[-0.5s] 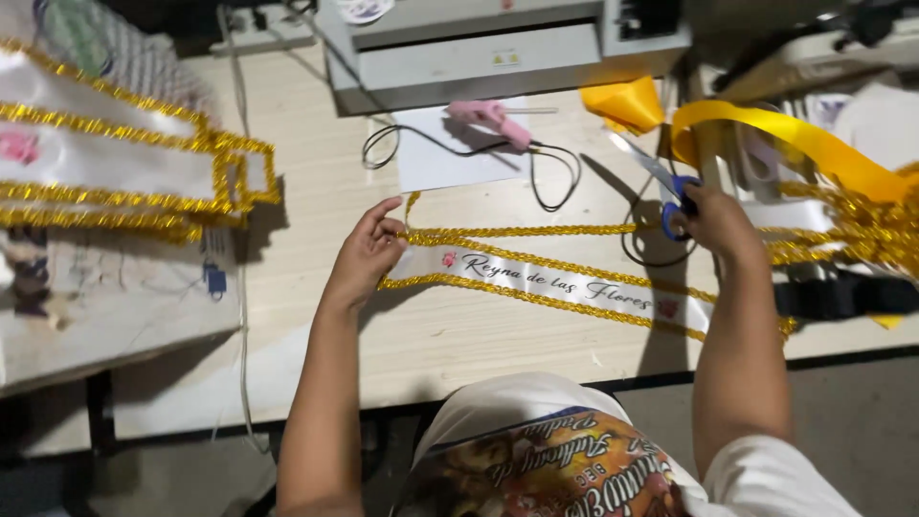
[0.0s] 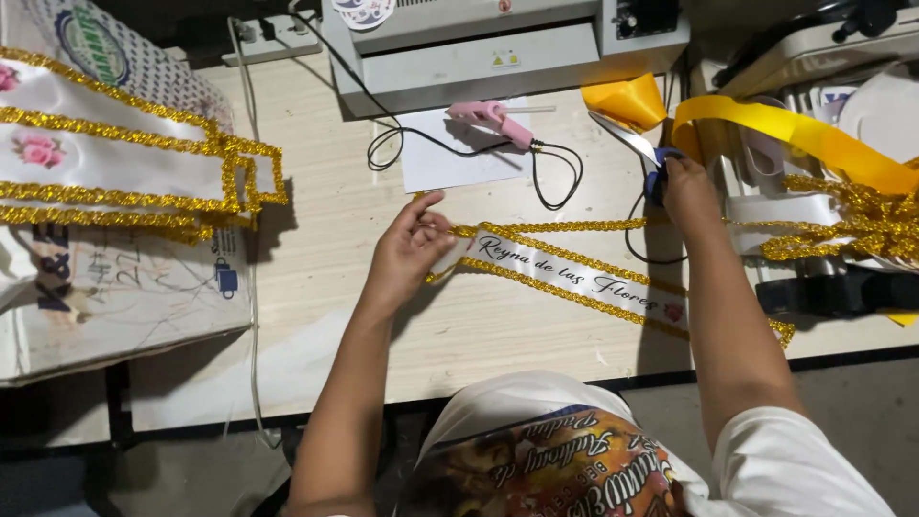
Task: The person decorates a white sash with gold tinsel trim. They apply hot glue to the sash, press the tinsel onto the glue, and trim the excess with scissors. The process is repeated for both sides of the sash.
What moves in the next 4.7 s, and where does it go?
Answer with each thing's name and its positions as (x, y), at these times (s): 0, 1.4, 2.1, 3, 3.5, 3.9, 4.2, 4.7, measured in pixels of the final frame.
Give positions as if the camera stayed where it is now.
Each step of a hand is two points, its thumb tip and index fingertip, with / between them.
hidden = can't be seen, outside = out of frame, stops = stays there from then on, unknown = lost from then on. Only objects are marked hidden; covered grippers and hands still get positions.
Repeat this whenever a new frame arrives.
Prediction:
white Reyna de las Flores sash with gold trim: (534, 263) (517, 279) (490, 278) (511, 259) (448, 241) (433, 234) (428, 234) (442, 262)
blue-handled scissors: (649, 157) (635, 170) stops
left hand: (452, 244)/(441, 196) (465, 295)/(470, 281) (471, 304)/(469, 306) (399, 233)/(391, 232) (205, 191)/(208, 185) (158, 217)/(165, 195) (149, 240)/(162, 212) (242, 244)/(245, 241)
right hand: (666, 180)/(667, 164) (559, 310)/(545, 258) (497, 296)/(503, 291) (503, 228)/(498, 185) (518, 257)/(532, 255) (597, 249)/(606, 249) (636, 239)/(640, 237) (648, 202)/(650, 195)

